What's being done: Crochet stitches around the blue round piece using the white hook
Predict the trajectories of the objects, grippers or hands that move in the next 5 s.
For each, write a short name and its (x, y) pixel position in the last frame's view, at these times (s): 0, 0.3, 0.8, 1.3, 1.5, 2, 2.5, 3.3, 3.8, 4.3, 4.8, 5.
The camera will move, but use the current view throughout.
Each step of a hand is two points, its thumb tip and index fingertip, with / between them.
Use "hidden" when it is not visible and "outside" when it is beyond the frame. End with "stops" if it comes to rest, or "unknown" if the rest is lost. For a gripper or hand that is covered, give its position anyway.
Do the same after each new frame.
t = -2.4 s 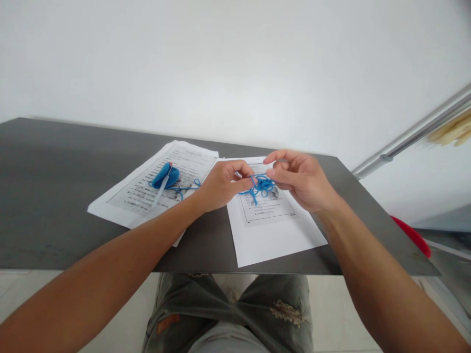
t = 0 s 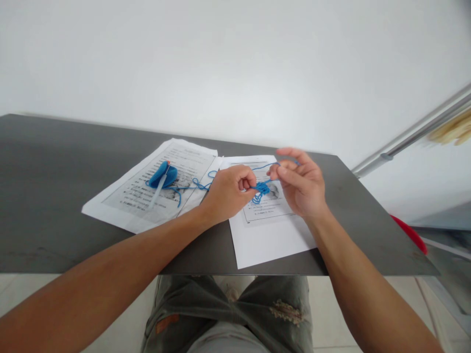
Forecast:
tangled blue yarn strand: (261, 189) (257, 187) (259, 175) (257, 174) (258, 174) (261, 180) (254, 179) (252, 185) (270, 176) (266, 174) (241, 186) (234, 194)
left hand: (251, 191)/(252, 190) (247, 188)/(247, 188) (253, 179)/(244, 178) (257, 179)/(257, 181) (258, 180)/(257, 181) (252, 183)/(247, 185) (241, 180)/(244, 168) (255, 187)/(245, 184) (260, 192)/(245, 192) (235, 156)/(218, 163) (225, 172)/(251, 149) (224, 167)/(224, 156)
right hand: (277, 168)/(279, 154) (263, 187)/(264, 180) (259, 179)/(268, 183) (253, 183)/(263, 183) (257, 179)/(258, 182) (264, 174)/(269, 180) (253, 183)/(261, 187) (250, 188)/(255, 181) (278, 159)/(284, 171) (275, 165)/(289, 177) (248, 187)/(253, 161) (243, 196)/(238, 198)

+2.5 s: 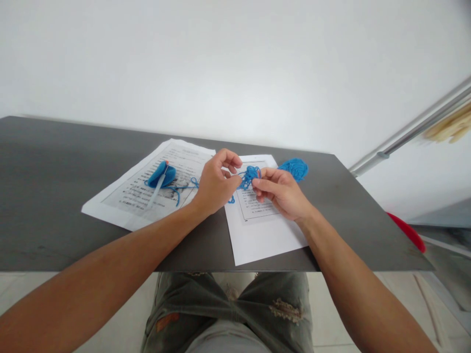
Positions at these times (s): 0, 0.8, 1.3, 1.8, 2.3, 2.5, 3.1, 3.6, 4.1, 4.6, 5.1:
tangled blue yarn strand: (250, 177) (249, 183) (266, 174) (263, 173) (238, 185) (232, 193) (323, 120) (310, 155) (226, 181) (262, 172) (264, 178)
left hand: (238, 178)/(241, 167) (252, 186)/(242, 183) (256, 190)/(242, 191) (232, 155)/(215, 163) (221, 170)/(247, 148) (221, 166)/(221, 155) (187, 189)/(185, 188) (194, 160)/(200, 150) (227, 174)/(227, 162) (170, 167)/(177, 164) (243, 175)/(243, 150)
right hand: (250, 181)/(258, 185) (247, 186)/(252, 180) (274, 158)/(280, 170) (271, 163)/(285, 176) (245, 185)/(249, 160) (241, 195)/(236, 197) (318, 124)/(330, 127) (312, 153)/(316, 154) (221, 171)/(221, 164) (276, 145)/(284, 149) (257, 163)/(267, 159)

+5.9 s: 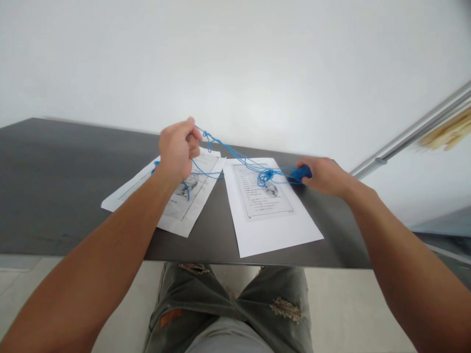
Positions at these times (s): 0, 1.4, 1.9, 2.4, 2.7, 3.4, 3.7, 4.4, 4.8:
tangled blue yarn strand: (263, 176) (353, 147) (367, 138) (272, 163) (305, 139) (345, 145) (363, 139) (293, 177) (231, 168)
blue yarn ball: (301, 174) (314, 180) stops
left hand: (196, 116)/(196, 139) (208, 148)/(201, 153) (204, 164)/(205, 160) (265, 185)/(263, 179) (236, 154)/(222, 162) (196, 128)/(183, 134) (192, 121)/(192, 131) (181, 101)/(206, 126) (206, 102)/(224, 140)
right hand: (306, 177)/(295, 173) (349, 142)/(352, 146) (350, 127)/(357, 135) (262, 146)/(265, 159) (291, 138)/(301, 139) (335, 143)/(339, 146) (356, 137)/(361, 140) (295, 174)/(296, 171) (228, 164)/(232, 166)

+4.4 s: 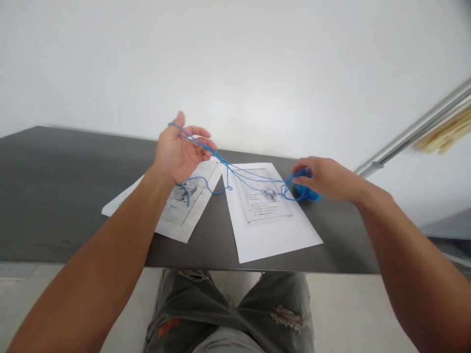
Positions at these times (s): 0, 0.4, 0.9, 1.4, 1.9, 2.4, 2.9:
tangled blue yarn strand: (291, 182) (230, 174) (255, 174) (260, 180) (247, 184) (262, 176) (268, 179)
left hand: (181, 111)/(206, 134) (205, 112)/(222, 147) (199, 124)/(209, 141) (224, 135)/(235, 155) (247, 185)/(245, 176) unknown
right hand: (293, 179)/(293, 176) (226, 170)/(230, 172) (249, 157)/(258, 165) (255, 160)/(263, 168) (248, 166)/(255, 171) (284, 146)/(293, 140) (299, 151)/(302, 145)

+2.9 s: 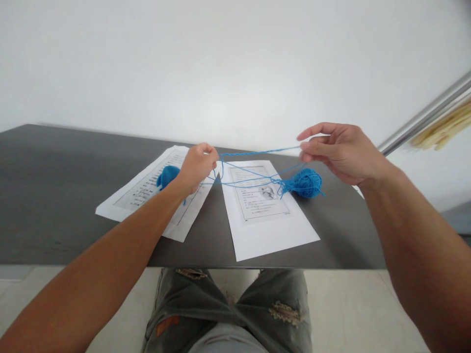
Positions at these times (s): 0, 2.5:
tangled blue yarn strand: (265, 176) (249, 191)
blue round piece: (169, 177) (155, 172)
left hand: (222, 160)/(216, 155) (166, 170)/(159, 167)
right hand: (296, 148)/(300, 141) (260, 191)/(261, 193)

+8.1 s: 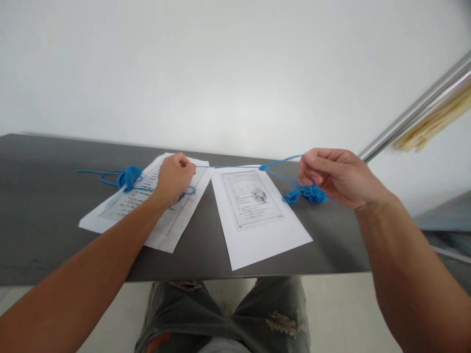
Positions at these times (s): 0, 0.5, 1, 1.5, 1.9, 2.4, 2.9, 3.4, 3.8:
tangled blue yarn strand: (263, 168) (266, 167) (289, 198) (278, 197) (279, 195) (263, 183) (254, 171) (260, 167) (262, 169)
left hand: (190, 171)/(190, 172) (179, 165)/(176, 166) (196, 173)/(197, 166) (264, 194)/(259, 204) (279, 203)/(278, 195) (259, 189)/(254, 192) (245, 176)/(240, 178) (230, 162)/(222, 168) (235, 160)/(226, 165)
right hand: (303, 157)/(307, 169) (302, 156)/(300, 153) (290, 177)/(293, 183) (295, 170)/(295, 169) (296, 168)/(295, 167) (291, 180)/(298, 173) (304, 168)/(309, 174) (314, 148)/(325, 151) (310, 115)/(322, 109)

